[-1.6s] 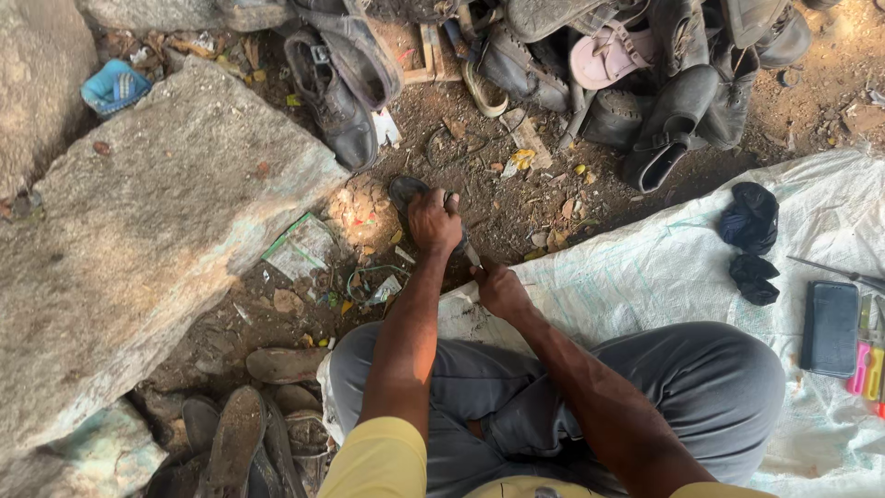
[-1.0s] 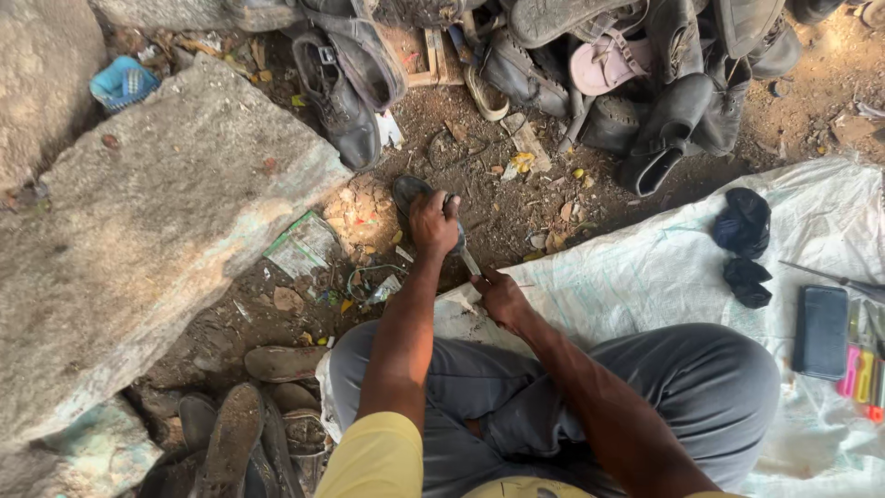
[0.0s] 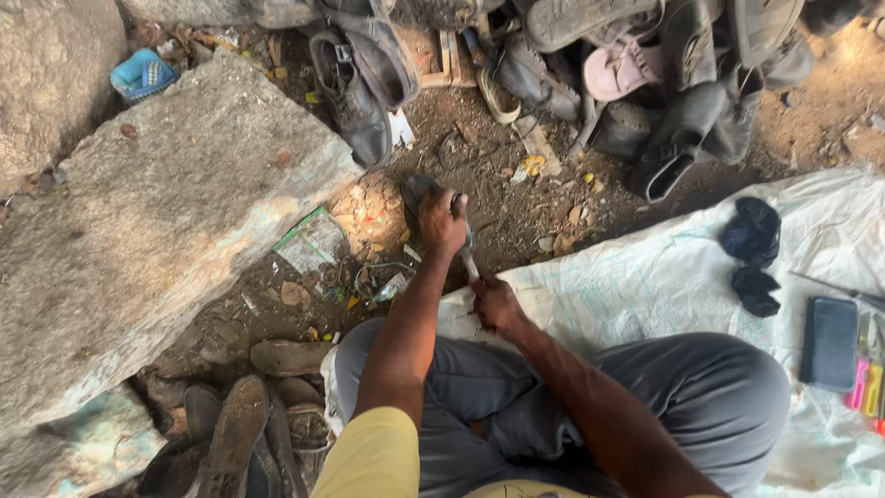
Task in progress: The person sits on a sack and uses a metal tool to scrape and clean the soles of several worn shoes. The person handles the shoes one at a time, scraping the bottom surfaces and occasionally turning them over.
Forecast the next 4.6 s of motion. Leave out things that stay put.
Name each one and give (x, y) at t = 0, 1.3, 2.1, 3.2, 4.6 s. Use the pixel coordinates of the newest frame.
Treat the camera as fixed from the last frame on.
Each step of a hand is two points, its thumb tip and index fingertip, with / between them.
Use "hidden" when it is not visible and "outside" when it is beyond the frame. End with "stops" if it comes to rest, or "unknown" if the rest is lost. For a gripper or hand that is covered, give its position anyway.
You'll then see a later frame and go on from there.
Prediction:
metal scraping blade: (470, 266) (507, 251) (494, 252) (485, 236) (484, 245)
left hand: (459, 198)/(451, 199) (483, 220)/(450, 204) (493, 210)/(460, 193) (482, 202)/(478, 195) (482, 198)/(477, 196)
right hand: (473, 281)/(466, 280) (499, 258)/(501, 246) (495, 258)/(493, 249) (488, 248)/(486, 241) (484, 266)/(479, 269)

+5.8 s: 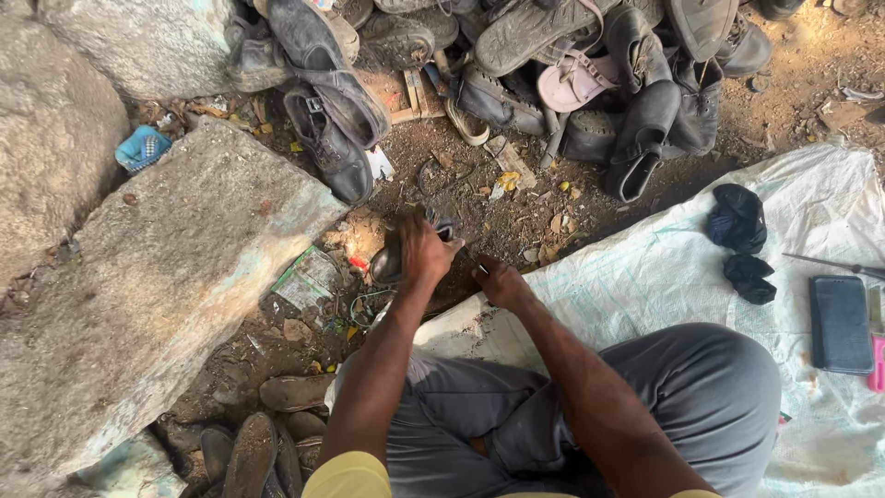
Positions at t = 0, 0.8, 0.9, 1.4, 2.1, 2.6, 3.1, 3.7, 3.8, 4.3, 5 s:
dark worn sandal: (408, 253) (415, 230) (416, 230) (415, 228) (420, 227) (417, 239) (423, 247) (424, 257) (423, 256) (437, 245) (451, 252)
metal scraping blade: (474, 263) (456, 237) (459, 234) (456, 232) (456, 259) (493, 223) (498, 252) (492, 251) (489, 252) (499, 264) (484, 234)
left hand: (463, 238)/(421, 202) (439, 208)/(414, 206) (438, 206)/(410, 207) (435, 202)/(399, 207) (432, 199)/(406, 201) (453, 212)/(406, 211) (455, 235)/(430, 218) (462, 231)/(436, 231) (459, 225)/(439, 228) (444, 220)/(443, 225) (457, 216)/(457, 217)
right hand: (475, 269)/(476, 266) (462, 247)/(455, 240) (465, 248)/(462, 243) (455, 241)/(458, 230) (456, 271)/(461, 255) (490, 245)/(492, 237) (503, 283)/(510, 258) (502, 277)/(505, 265) (500, 276)/(502, 265) (499, 268)/(500, 276) (491, 255)/(493, 235)

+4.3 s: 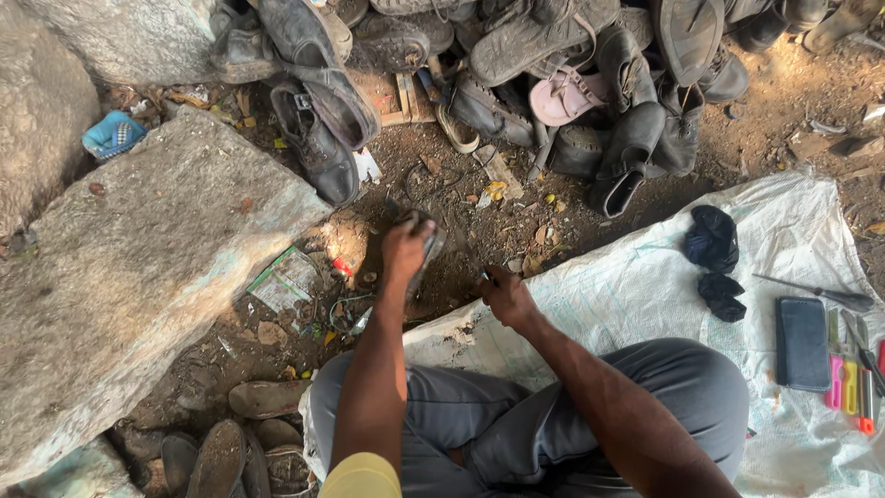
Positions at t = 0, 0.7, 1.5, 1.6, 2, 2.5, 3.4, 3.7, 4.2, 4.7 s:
dark worn sandal: (420, 252) (434, 260) (416, 259) (416, 255) (417, 251) (444, 256) (452, 263) stops
metal scraping blade: (483, 274) (469, 243) (436, 233) (434, 228) (437, 235) (464, 239) (483, 277) (473, 282) (472, 275) (478, 271)
left hand: (429, 227)/(427, 232) (442, 224)/(442, 225) (415, 217)/(415, 215) (419, 217)/(419, 215) (431, 215)/(428, 212) (451, 221)/(449, 221) (461, 239)/(459, 237) (458, 236)/(456, 233) (458, 231)/(453, 231) (459, 243)/(450, 241)
right hand: (482, 277)/(483, 285) (475, 264)/(477, 245) (441, 241)/(443, 242) (437, 233)/(442, 240) (446, 241)/(448, 244) (468, 244)/(463, 233) (483, 293)/(484, 280) (480, 305)/(484, 276) (476, 301)/(487, 279) (481, 284)/(480, 268)

